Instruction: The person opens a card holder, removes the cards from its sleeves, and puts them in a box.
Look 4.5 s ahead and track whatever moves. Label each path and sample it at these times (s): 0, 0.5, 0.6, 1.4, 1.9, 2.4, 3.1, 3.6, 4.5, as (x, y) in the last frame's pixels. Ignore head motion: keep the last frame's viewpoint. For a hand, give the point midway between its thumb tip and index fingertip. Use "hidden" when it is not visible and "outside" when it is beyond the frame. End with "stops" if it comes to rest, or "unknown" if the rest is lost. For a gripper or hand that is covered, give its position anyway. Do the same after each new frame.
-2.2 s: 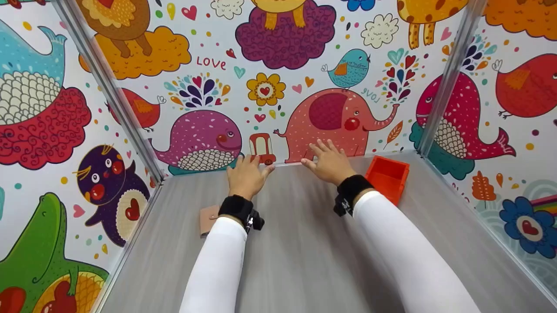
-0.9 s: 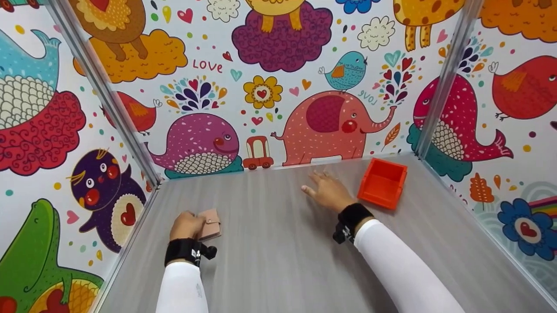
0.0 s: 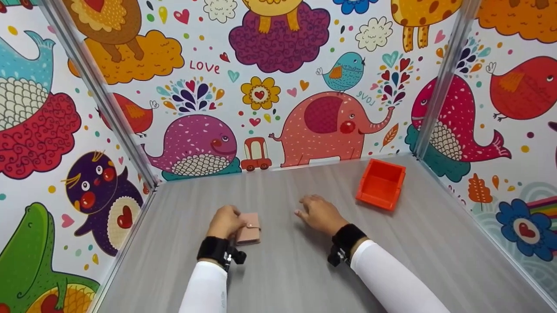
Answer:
pink card holder: (248, 227) (283, 232) (287, 234) (284, 239) (287, 238) (287, 238) (287, 236) (288, 235) (291, 235)
left hand: (242, 223) (276, 227) (280, 226) (278, 238) stops
right hand: (297, 211) (297, 220) (295, 223) (286, 240) (291, 238) (292, 238) (294, 235) (298, 234) (311, 239)

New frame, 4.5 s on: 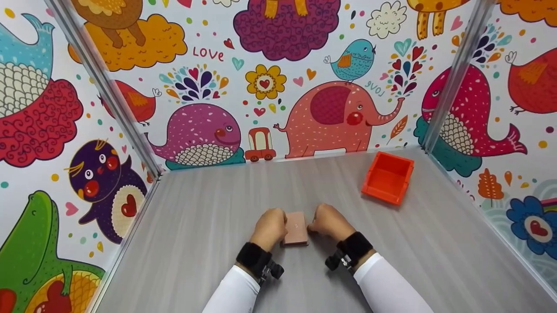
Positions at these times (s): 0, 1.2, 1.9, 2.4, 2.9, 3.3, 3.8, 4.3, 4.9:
left hand: (284, 233) (292, 222) (275, 216) (271, 220) (272, 224) (272, 221) (275, 219) (276, 219) (281, 224)
right hand: (315, 232) (306, 220) (309, 217) (319, 219) (324, 224) (324, 225) (322, 216) (300, 216) (295, 223)

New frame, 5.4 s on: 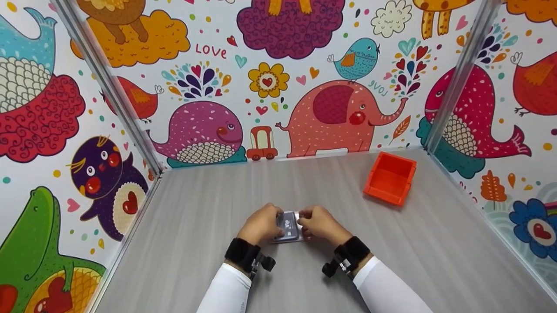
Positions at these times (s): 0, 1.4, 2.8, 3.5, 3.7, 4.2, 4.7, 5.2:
black VIP card: (287, 225) (292, 224) (295, 221) (295, 222) (296, 221) (314, 207) (360, 180) (385, 174)
right hand: (298, 223) (299, 222) (303, 221) (298, 223) (300, 223) (319, 208) (364, 181) (389, 179)

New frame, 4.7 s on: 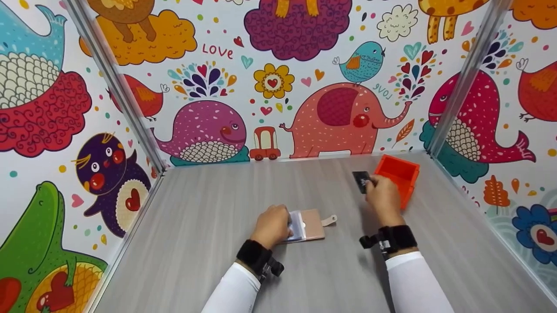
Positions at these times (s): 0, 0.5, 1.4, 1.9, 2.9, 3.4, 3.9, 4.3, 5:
black VIP card: (363, 182) (388, 177) (383, 189) (384, 190) stops
right hand: (367, 183) (392, 182) (389, 196) (385, 201) (350, 188) (319, 204) (310, 224) (314, 227) (316, 223)

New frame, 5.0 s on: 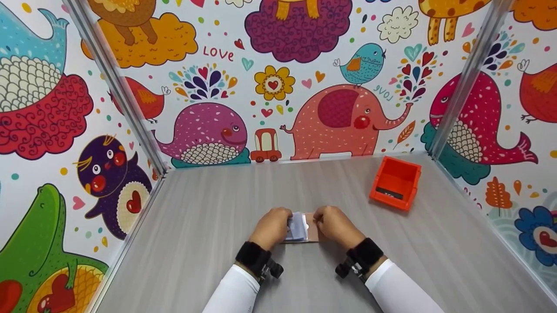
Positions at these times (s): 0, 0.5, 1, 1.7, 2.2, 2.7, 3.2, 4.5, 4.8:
right hand: (317, 225) (314, 225) (300, 232) (316, 221) (319, 224) (314, 227) (307, 229) stops

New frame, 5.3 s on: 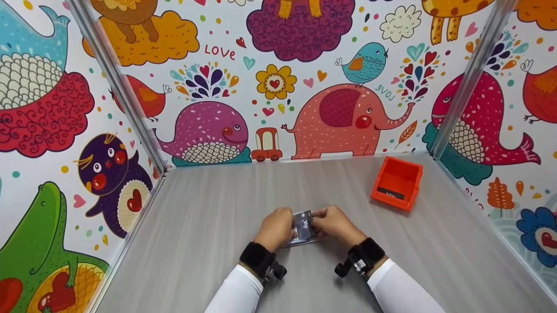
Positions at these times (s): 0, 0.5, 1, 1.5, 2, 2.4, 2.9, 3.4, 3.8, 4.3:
pink card holder: (299, 233) (299, 234) (300, 234) (303, 230) (308, 228) stops
black VIP card: (304, 224) (303, 225) (304, 225) (314, 221) (334, 202) (364, 184) (391, 180) (387, 190) stops
right hand: (311, 224) (306, 225) (307, 227) (316, 223) (339, 204) (368, 188) (396, 186) (395, 197) (391, 204) (388, 204)

